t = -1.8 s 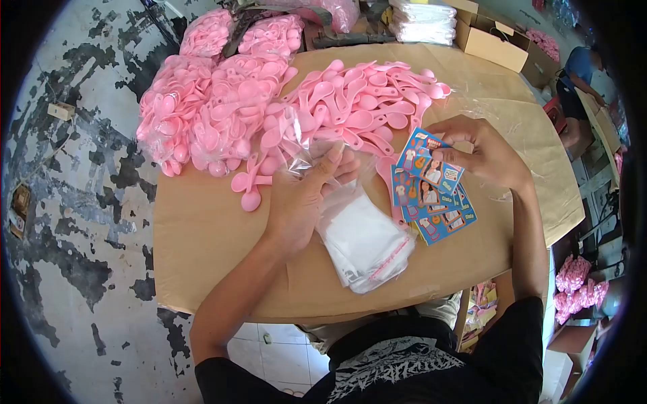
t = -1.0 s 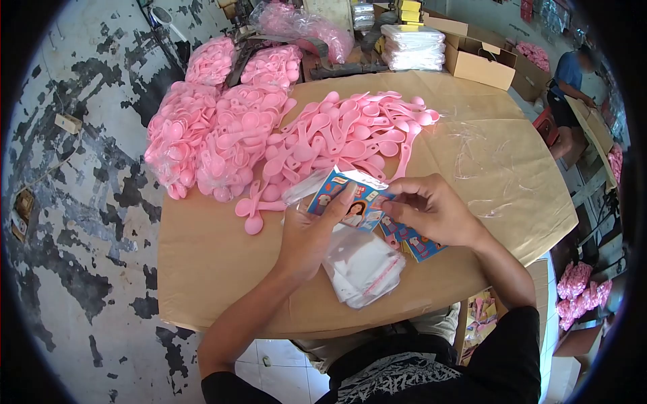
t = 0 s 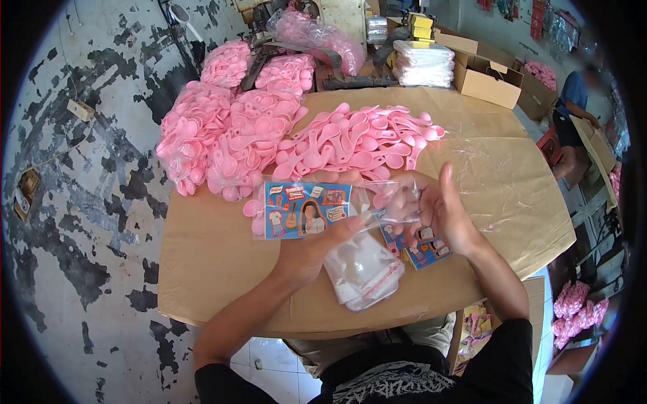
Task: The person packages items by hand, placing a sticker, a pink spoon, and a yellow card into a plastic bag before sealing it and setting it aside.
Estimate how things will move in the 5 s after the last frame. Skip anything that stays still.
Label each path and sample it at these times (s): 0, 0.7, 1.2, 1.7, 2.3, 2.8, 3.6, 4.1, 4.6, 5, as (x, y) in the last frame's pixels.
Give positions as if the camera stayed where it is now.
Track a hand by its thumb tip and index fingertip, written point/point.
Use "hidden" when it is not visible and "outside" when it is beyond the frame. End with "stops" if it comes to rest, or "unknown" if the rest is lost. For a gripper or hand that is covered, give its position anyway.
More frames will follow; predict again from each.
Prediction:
clear plastic bag: (334, 209) (326, 191) (319, 192) (336, 204) (470, 170) (448, 183) (441, 212) (434, 219) (430, 204) (433, 216)
blue sticker card with yellow back: (308, 210) (298, 194) (297, 193) (315, 203) (470, 189) (450, 209) (441, 233) (433, 238) (429, 225) (432, 236)
pink plastic spoon: hidden (401, 176) (398, 191) (377, 209) (466, 174) (454, 176) (450, 201) (444, 206) (439, 193) (443, 201)
left hand: (354, 219)/(335, 180) (335, 195)/(317, 163) (329, 190)/(315, 157) (343, 205)/(338, 169) (419, 243)/(394, 168) (452, 196)/(448, 180) (422, 166)/(432, 164) (420, 171)/(423, 161) (416, 156)/(426, 148) (415, 173)/(421, 167)
right hand: (429, 175)/(385, 195) (427, 168)/(415, 162) (422, 194)/(411, 189) (391, 212)/(381, 201) (470, 137)/(473, 142) (459, 121)/(450, 119) (440, 162)/(434, 144) (432, 160)/(440, 150) (452, 148)/(452, 132) (437, 154)/(438, 146)

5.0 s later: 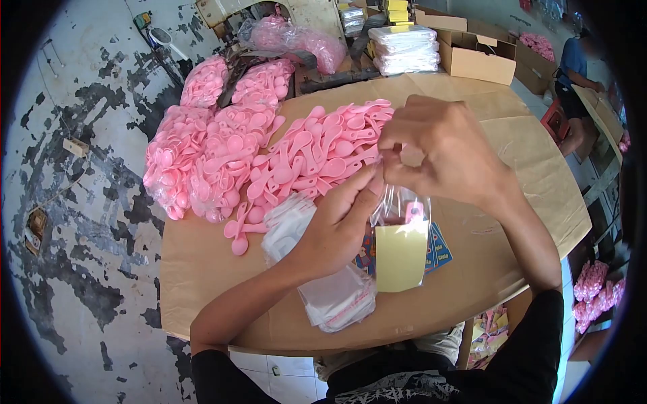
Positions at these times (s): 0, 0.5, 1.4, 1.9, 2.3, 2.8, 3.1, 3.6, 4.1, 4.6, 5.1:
clear plastic bag: (401, 234) (402, 218) (395, 225) (398, 224) (393, 228) (404, 224) (527, 289) hidden hidden hidden hidden
blue sticker card with yellow back: (400, 258) (404, 250) (396, 244) (398, 230) (392, 236) (403, 231) (525, 294) hidden hidden hidden hidden
pink plastic spoon: (413, 215) (412, 206) (410, 204) (408, 188) (410, 197) (417, 188) (542, 264) hidden hidden hidden hidden
clear plastic bag: hidden hidden hidden hidden hidden hidden (321, 266) (321, 266) (321, 266) (354, 229) (331, 194)
left hand: (375, 185)/(388, 174) (370, 174)/(392, 161) (381, 178)/(397, 180) (381, 188)/(397, 182) (374, 194)/(384, 197) (402, 219)/(399, 176) (299, 278)/(307, 249) (310, 312)/(316, 274) (306, 304)/(313, 293) (311, 302)/(315, 291) (319, 187)/(335, 171)
right hand: (400, 158)/(400, 149) (481, 142)/(475, 134) (417, 203)/(405, 196) (427, 194)/(413, 185) (433, 206)/(420, 205) (420, 212)/(412, 180) (540, 284)/(530, 258) (337, 260)/(344, 238) (340, 240)/(331, 219) (369, 198)/(349, 168) (378, 190)/(362, 150)

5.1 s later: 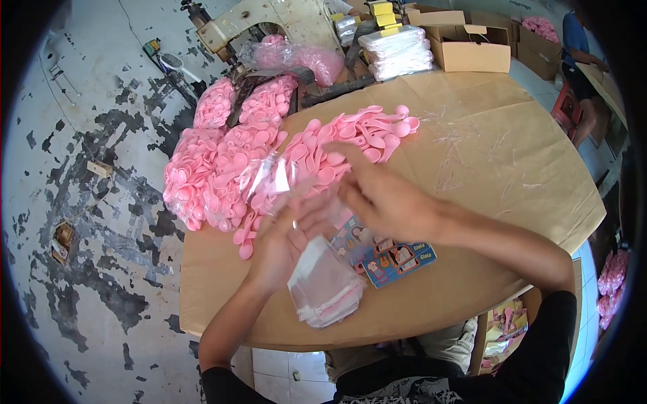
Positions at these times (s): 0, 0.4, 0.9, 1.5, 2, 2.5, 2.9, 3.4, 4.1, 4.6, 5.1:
clear plastic bag: (303, 200) (304, 205) (290, 210) (293, 217) (272, 216) (288, 221) (295, 218) (327, 213) (300, 188) (287, 207) (284, 209)
blue sticker card with yellow back: (366, 242) (364, 224) (372, 188) (357, 213) (316, 200) (325, 206) (322, 208) (327, 206) (290, 185) (268, 214) (257, 216)
left hand: (290, 195)/(311, 179) (281, 199)/(295, 186) (290, 207)/(295, 192) (304, 212)/(302, 191) (247, 207)/(256, 177) (276, 214)/(287, 187) (280, 209)/(281, 185) (301, 214)/(293, 191) (286, 208)/(258, 178) (305, 216)/(274, 186) (301, 219)/(268, 190)
right hand: (344, 194)/(328, 158) (378, 227)/(372, 205) (376, 198)/(374, 191) (368, 223)/(360, 219) (332, 203)/(316, 196) (340, 210)/(332, 204) (343, 211)/(341, 209) (348, 202)/(352, 196) (343, 159)/(342, 176) (343, 174)/(342, 181) (345, 161)/(337, 135)

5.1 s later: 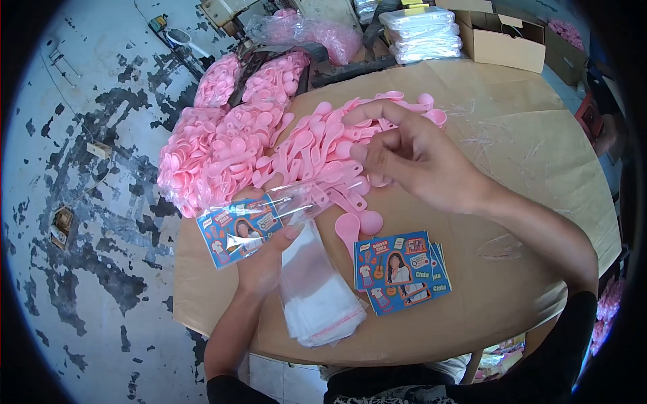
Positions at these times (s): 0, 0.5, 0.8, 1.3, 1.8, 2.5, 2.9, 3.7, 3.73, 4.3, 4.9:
clear plastic bag: (278, 214) (277, 210) (290, 213) (284, 208) (266, 205) (332, 186) (367, 228) (400, 263) (398, 263) (401, 286) (394, 255)
blue sticker card with yellow back: (241, 230) (243, 224) (254, 226) (248, 223) (238, 219) (305, 200) (361, 247) (404, 293) (403, 294) (398, 316) (402, 286)
pink plastic spoon: (350, 238) (350, 238) (361, 240) (401, 157) (360, 163) (375, 169) (375, 229) (419, 244) (419, 245) (422, 272) (403, 231)
left hand: (297, 230)/(258, 192) (287, 222)/(256, 180) (295, 230)/(265, 181) (284, 227)/(259, 179) (269, 213)/(250, 171) (282, 238)/(272, 175) (394, 278)/(363, 191) (355, 224)/(367, 194) (356, 226)/(367, 196) (381, 246)/(392, 216) (345, 218)/(355, 178)
right hand: (356, 169)/(348, 129) (371, 226)/(348, 212) (376, 227)/(362, 218) (376, 172)/(396, 166) (375, 167)/(357, 154) (401, 169)/(400, 156) (363, 198)/(365, 198) (390, 176)/(380, 150) (390, 185)/(382, 161) (404, 218)/(413, 202) (471, 79)/(477, 86)

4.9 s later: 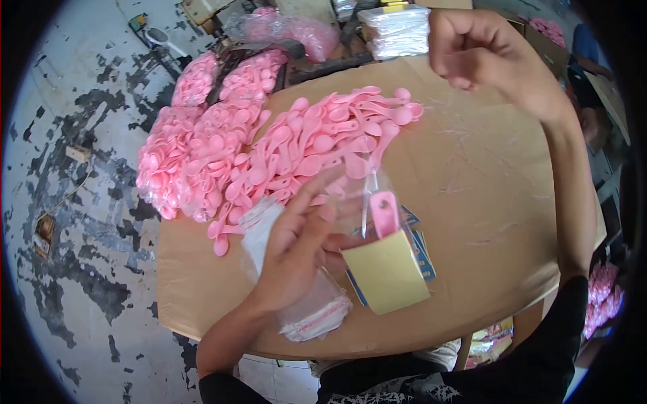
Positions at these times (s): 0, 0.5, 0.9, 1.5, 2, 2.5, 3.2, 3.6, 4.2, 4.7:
clear plastic bag: (376, 242) (381, 242) (374, 247) (375, 265) (383, 260) (379, 266) (381, 271) (466, 285) hidden hidden
blue sticker card with yellow back: (386, 273) (384, 281) (378, 281) (375, 282) (382, 275) (379, 279) (379, 283) (467, 297) hidden hidden
pink plastic spoon: (384, 217) (397, 231) (395, 230) (390, 234) (394, 228) (397, 232) (398, 234) (492, 246) hidden hidden
left hand: (326, 207)/(334, 169) (338, 213)/(357, 191) (359, 219)/(381, 216) (356, 221)/(372, 200) (362, 228)/(378, 211) (354, 233)/(377, 228) (369, 246)/(357, 245) (351, 272)/(352, 227) (293, 312)/(296, 291) (294, 308)/(295, 298)
right hand: (447, 69)/(453, 75) (459, 155)/(446, 138) (404, 234)/(390, 207) (401, 230)/(388, 221) (413, 216)/(393, 207) (424, 226)/(408, 237) (437, 222)/(425, 231) (488, 264)/(486, 234) (311, 267)/(321, 238) (309, 254)/(300, 219)

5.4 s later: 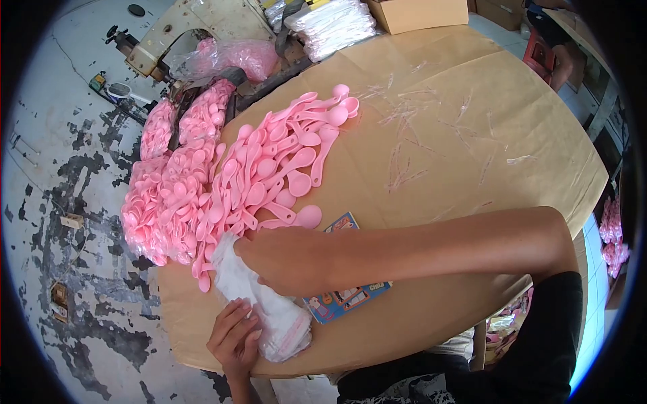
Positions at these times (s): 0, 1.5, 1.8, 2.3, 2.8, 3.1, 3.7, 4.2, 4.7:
clear plastic bag: (258, 293) (216, 254) (222, 259) (229, 241) (207, 244) (173, 270) (213, 270) (192, 273) (214, 256)
blue sticker card with yellow back: hidden (217, 224) (234, 230) (307, 267) (263, 216) (237, 242) (211, 272) (188, 275) (196, 263)
left hand: (259, 328)/(255, 321) (205, 249)/(215, 225) (213, 256)/(225, 235) (215, 244)/(224, 223) (192, 250)/(202, 228) (202, 253)/(205, 228) (194, 271)/(187, 226) (205, 277)/(185, 241) (204, 263)/(183, 230)
right hand: (269, 278)/(267, 260) (244, 240)/(235, 223) (246, 251)/(236, 224) (322, 274)/(317, 248) (254, 220)/(267, 224) (247, 241)/(259, 235) (235, 263)/(240, 252) (210, 237)/(216, 237) (303, 123)/(291, 114)

